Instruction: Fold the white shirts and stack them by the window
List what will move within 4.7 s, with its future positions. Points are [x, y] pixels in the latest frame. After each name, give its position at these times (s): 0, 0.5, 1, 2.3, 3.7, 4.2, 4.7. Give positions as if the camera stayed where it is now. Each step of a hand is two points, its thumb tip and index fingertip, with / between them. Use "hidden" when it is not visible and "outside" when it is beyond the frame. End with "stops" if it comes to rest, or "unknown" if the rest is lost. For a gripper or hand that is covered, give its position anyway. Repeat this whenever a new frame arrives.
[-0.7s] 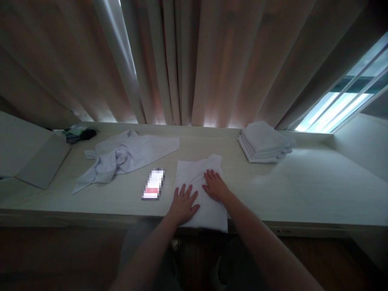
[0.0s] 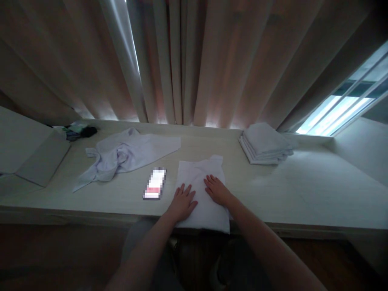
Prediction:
folded white shirt: [202, 192] [199, 191] [200, 192] [204, 183] [202, 184] [202, 185] [203, 189]
left hand: [196, 203]/[196, 193] [173, 207]/[185, 195] [175, 214]/[184, 201] [186, 176]/[182, 175] unknown
right hand: [206, 189]/[204, 180] [234, 214]/[224, 201] [233, 217]/[222, 207] [225, 176]/[225, 177] [210, 186]/[213, 173] unknown

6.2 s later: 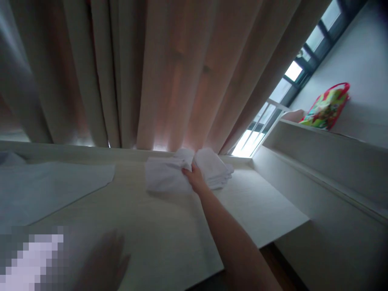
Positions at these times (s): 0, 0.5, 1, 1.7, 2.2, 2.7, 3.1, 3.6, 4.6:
folded white shirt: [169, 174] [213, 163] stops
white long-sleeved shirt: [42, 190] [42, 190] [42, 190] [42, 190] [42, 190] outside [47, 187] [144, 202] [141, 216]
right hand: [183, 171]/[183, 165] [221, 162]/[221, 163] [223, 168]/[220, 171] [164, 239]/[168, 221] [163, 243]/[168, 222] [163, 241]/[167, 221] [162, 240]/[167, 220] [163, 241]/[163, 223] [168, 238]/[167, 237]

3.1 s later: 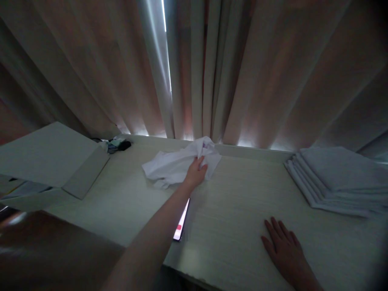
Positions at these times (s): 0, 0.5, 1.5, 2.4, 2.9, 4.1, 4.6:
white long-sleeved shirt: [182, 164] [242, 193] [246, 206] [254, 217] [248, 214] [312, 217] outside
left hand: [206, 166]/[205, 157] [276, 236]/[278, 230] [265, 269]/[258, 253] [229, 247]/[217, 258] [233, 257]/[229, 235] unknown
right hand: [264, 239]/[267, 221] [268, 242]/[266, 223] [301, 252]/[296, 248] [372, 290]/outside [334, 282]/[320, 265] unknown

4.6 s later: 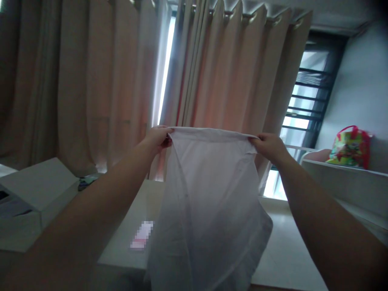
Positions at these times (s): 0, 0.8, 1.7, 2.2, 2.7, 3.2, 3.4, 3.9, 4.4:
white long-sleeved shirt: [209, 210] [197, 210] [195, 213] [193, 213] [193, 216] [192, 220] [192, 223] [194, 228] [191, 224]
left hand: [175, 132]/[174, 129] [176, 162]/[175, 161] [178, 171]/[175, 172] [173, 168]/[171, 169] [172, 176]/[171, 179] [175, 184]/[172, 187] [175, 190]/[173, 193] [177, 194]/[175, 195] [178, 189]/[174, 190]
right hand: [251, 138]/[252, 144] [227, 168]/[228, 172] [227, 174]/[228, 177] [228, 173]/[230, 177] [221, 179]/[223, 183] [213, 190]/[216, 193] [212, 197]/[213, 199] [209, 198]/[211, 199] [210, 194]/[212, 194]

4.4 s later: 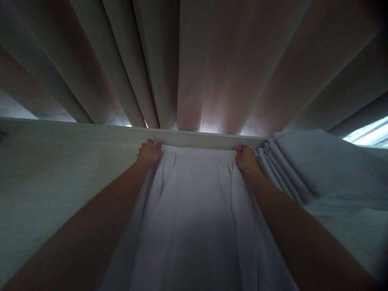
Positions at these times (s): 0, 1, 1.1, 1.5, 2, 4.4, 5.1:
white long-sleeved shirt: [197, 222] outside outside outside outside outside outside
left hand: [161, 144]/[153, 145] outside outside outside outside outside outside
right hand: [238, 150]/[241, 148] outside outside outside outside outside outside

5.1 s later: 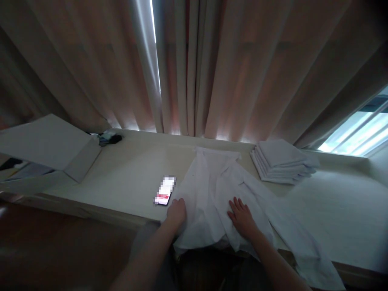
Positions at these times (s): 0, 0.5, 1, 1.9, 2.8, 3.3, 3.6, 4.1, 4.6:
left hand: [182, 208]/[182, 206] [160, 159]/[162, 158] [174, 179]/[174, 174] [199, 212]/[198, 199] [208, 219]/[205, 218] [221, 244]/[216, 241] [195, 203]/[195, 202] [188, 193]/[186, 196] [180, 192]/[182, 187]
right hand: [230, 214]/[230, 203] [230, 214]/[230, 203] [229, 213]/[229, 202] [232, 220]/[230, 208] [224, 229]/[222, 222] [221, 241]/[218, 243] [237, 216]/[233, 213] [247, 215]/[248, 204] [257, 217]/[258, 206]

